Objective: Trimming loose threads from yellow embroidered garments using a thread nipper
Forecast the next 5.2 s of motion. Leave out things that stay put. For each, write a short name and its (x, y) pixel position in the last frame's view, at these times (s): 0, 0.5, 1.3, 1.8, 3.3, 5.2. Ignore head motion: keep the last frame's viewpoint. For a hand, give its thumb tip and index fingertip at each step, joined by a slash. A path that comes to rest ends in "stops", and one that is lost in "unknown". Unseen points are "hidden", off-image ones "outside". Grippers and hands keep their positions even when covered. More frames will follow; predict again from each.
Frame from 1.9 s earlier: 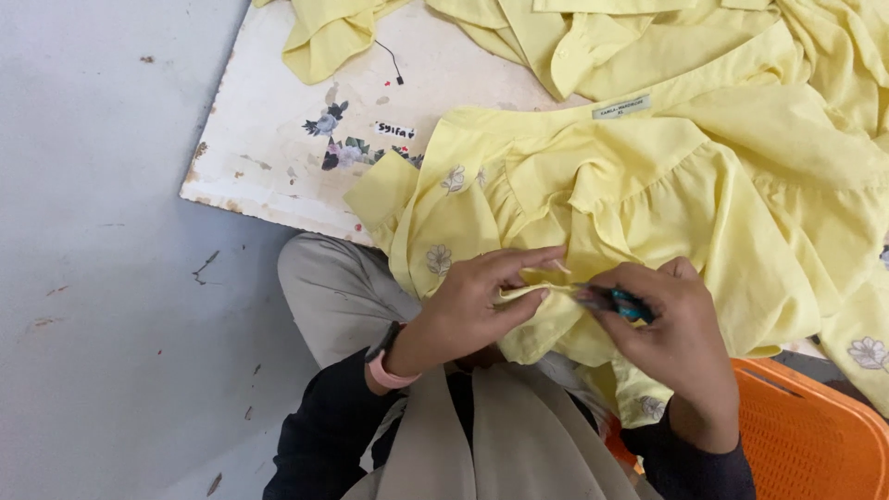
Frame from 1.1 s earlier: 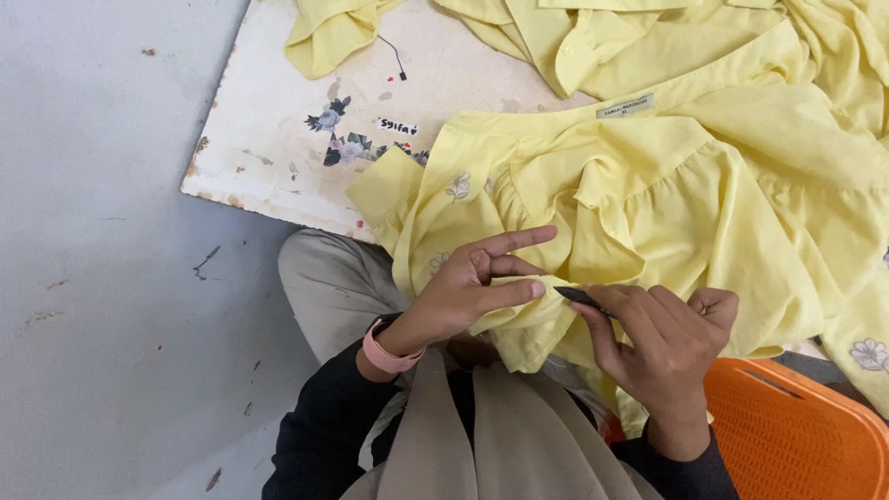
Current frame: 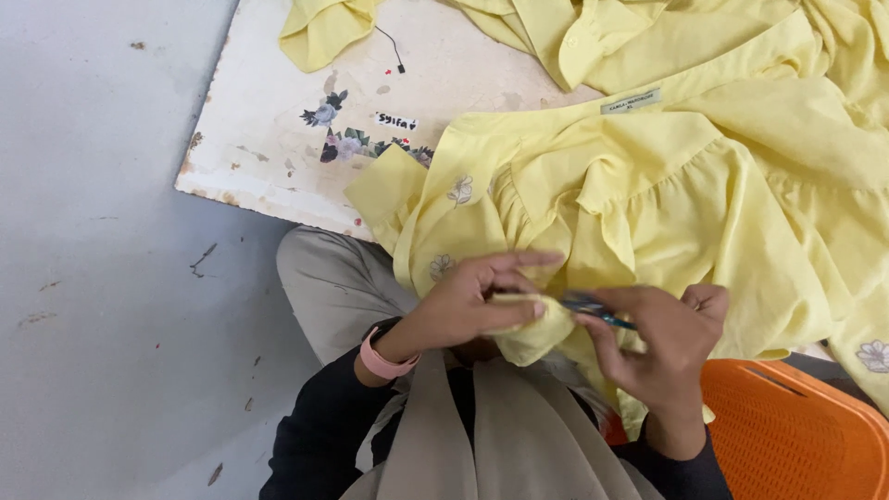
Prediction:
yellow embroidered blouse: (642, 225) (640, 229) (649, 234) (649, 236) (652, 229) (625, 187)
teal and black thread nipper: (599, 310) (677, 237) (657, 284) (585, 265) (679, 245) hidden
left hand: (543, 318)/(563, 265) (528, 224)/(531, 214) (526, 235)/(543, 231) (531, 240)/(550, 239) (589, 248)/(583, 217) (241, 100)/(251, 89)
right hand: (584, 304)/(596, 295) (646, 222)/(654, 209) (605, 275)/(632, 254) (576, 260)/(582, 253) (636, 242)/(673, 237) unknown

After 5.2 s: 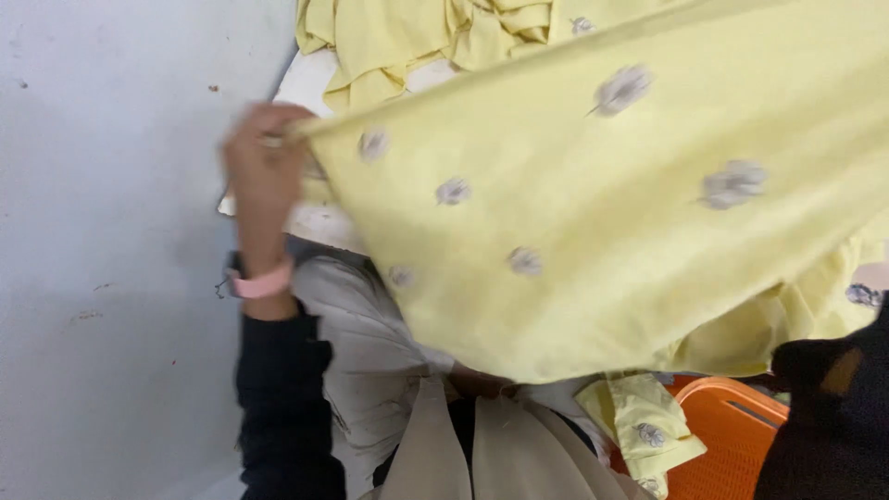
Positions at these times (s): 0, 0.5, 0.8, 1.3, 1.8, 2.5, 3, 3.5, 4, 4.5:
yellow embroidered blouse: (611, 208) (621, 233) (659, 270) (649, 277) (644, 263) (650, 266) (653, 263) (653, 261) (643, 260) (641, 267)
teal and black thread nipper: hidden hidden hidden (637, 258) (613, 275) (623, 266) (592, 262) (578, 265) (534, 263) (548, 260)
left hand: (302, 127)/(313, 119) (264, 129)/(261, 128) (429, 195)/(420, 182) (406, 275)/(402, 273) (543, 267)/(546, 260) (549, 247)/(542, 241) (552, 243)/(543, 242) (516, 220)/(516, 226) (508, 222)/(509, 231) (488, 262)/(486, 253)

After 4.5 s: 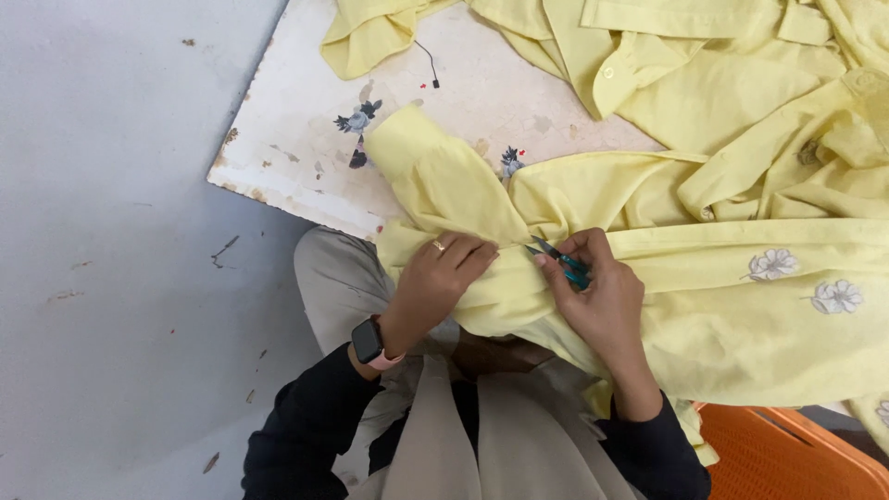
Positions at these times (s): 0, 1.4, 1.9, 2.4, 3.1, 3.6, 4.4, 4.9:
yellow embroidered blouse: (674, 285) (667, 288) (672, 288) (687, 286) (747, 277) (742, 272) (724, 270) (697, 283)
teal and black thread nipper: (564, 262) (563, 272) (539, 274) (772, 271) (788, 288) (770, 276) (685, 274) (860, 264)
left hand: (494, 259)/(493, 249) (482, 267)/(475, 259) (490, 235)/(484, 239) (616, 245)/(618, 226) (675, 220)/(658, 229) (658, 215)/(660, 224) (606, 201)/(606, 208) (506, 240)/(530, 230)
right hand: (538, 260)/(568, 252) (537, 271)/(562, 253) (518, 274)/(545, 262) (763, 267)/(786, 264) (775, 275)/(824, 286) (757, 257)/(798, 277) (649, 270)/(695, 252) outside/(871, 235)

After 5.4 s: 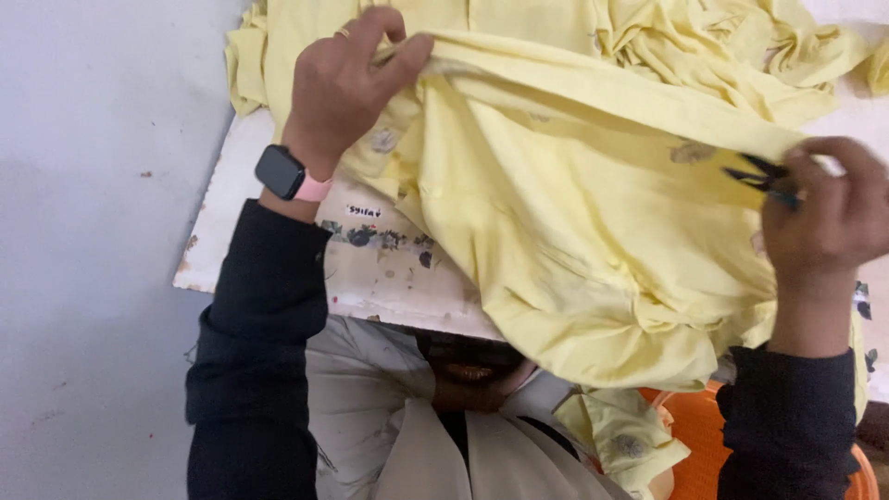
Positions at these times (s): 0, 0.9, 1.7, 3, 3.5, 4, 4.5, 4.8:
yellow embroidered blouse: (597, 208) (605, 253) (601, 260) (590, 261) (600, 265) (579, 264) stops
teal and black thread nipper: (767, 181) (783, 234) (516, 281) (512, 338) (499, 337) (561, 277) (651, 216) (642, 231)
left hand: (385, 29)/(416, 39) (433, 237)/(451, 213) (479, 264)/(457, 231) (465, 308)/(460, 310) (446, 227)/(441, 218) (457, 275)/(467, 233) (432, 222)/(453, 227) (488, 245)/(460, 242)
right hand: (810, 169)/(794, 157) (735, 252)/(759, 215) (492, 275)/(513, 263) (506, 315)/(491, 313) (501, 330)/(498, 328) (532, 267)/(539, 268) (618, 204)/(639, 220) (611, 221)/(626, 226)

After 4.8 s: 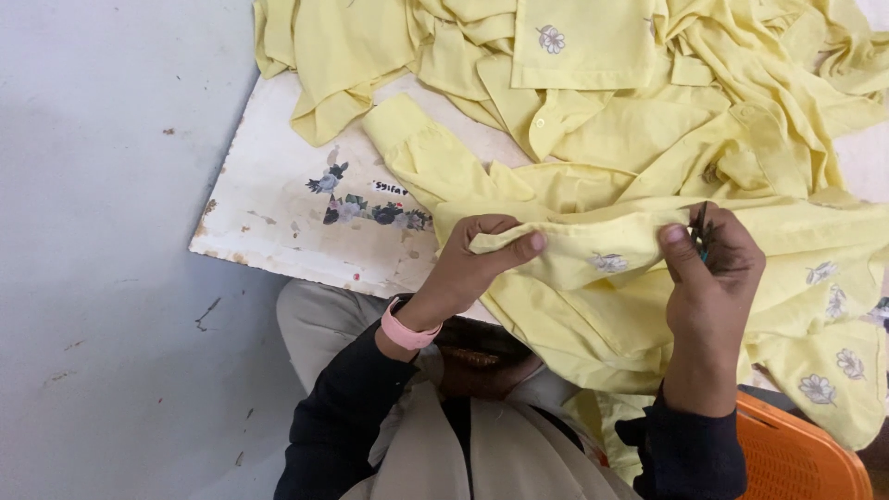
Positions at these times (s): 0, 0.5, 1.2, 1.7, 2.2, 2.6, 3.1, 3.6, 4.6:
teal and black thread nipper: (700, 239) (675, 257) (615, 269) (659, 283) (684, 275) (629, 270) (610, 274) (606, 279) (830, 145)
left hand: (541, 243)/(508, 237) (583, 252)/(575, 192) (585, 246)/(584, 195) (590, 279)/(597, 216) (564, 274)/(558, 250) (575, 278)/(558, 255) (574, 283)/(553, 267) (579, 289)/(557, 273) (509, 287)/(528, 266)
right hand: (666, 226)/(683, 232) (634, 247)/(680, 224) (618, 261)/(626, 259) (627, 266)/(629, 268) (652, 252)/(672, 253) (635, 263)/(644, 258) (623, 266)/(623, 266) (605, 278)/(619, 261) (791, 145)/(850, 111)

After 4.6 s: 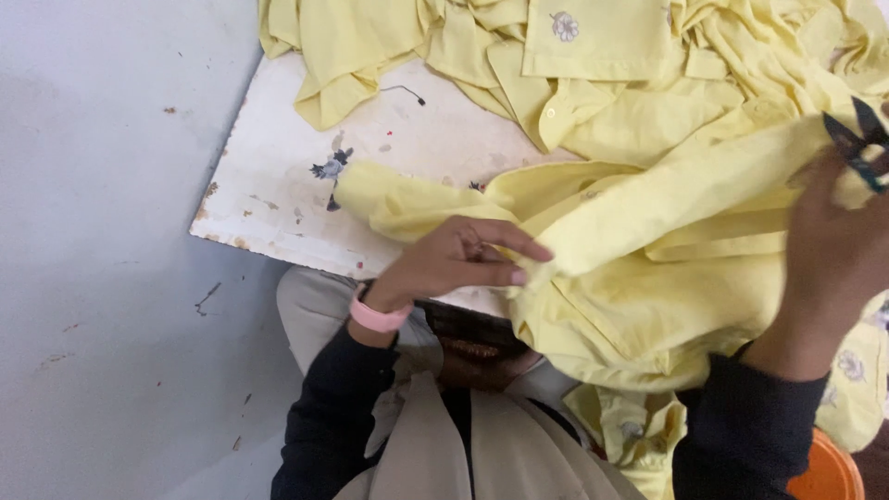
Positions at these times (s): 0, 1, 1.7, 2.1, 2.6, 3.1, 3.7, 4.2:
yellow embroidered blouse: (653, 264) (658, 272) (623, 233) (673, 220) (665, 242) stops
teal and black thread nipper: (861, 149) (571, 270) hidden hidden (651, 203) (573, 233) (542, 231) (545, 230)
left hand: (523, 283)/(543, 262) (558, 287)/(578, 222) (202, 83)/outside (409, 185)/(401, 104) (511, 223)/(517, 195) (512, 196)/(510, 203) (505, 185)/(502, 192) (500, 191)/(492, 199)
right hand: (819, 147)/(886, 114) (596, 274)/(585, 273) unknown

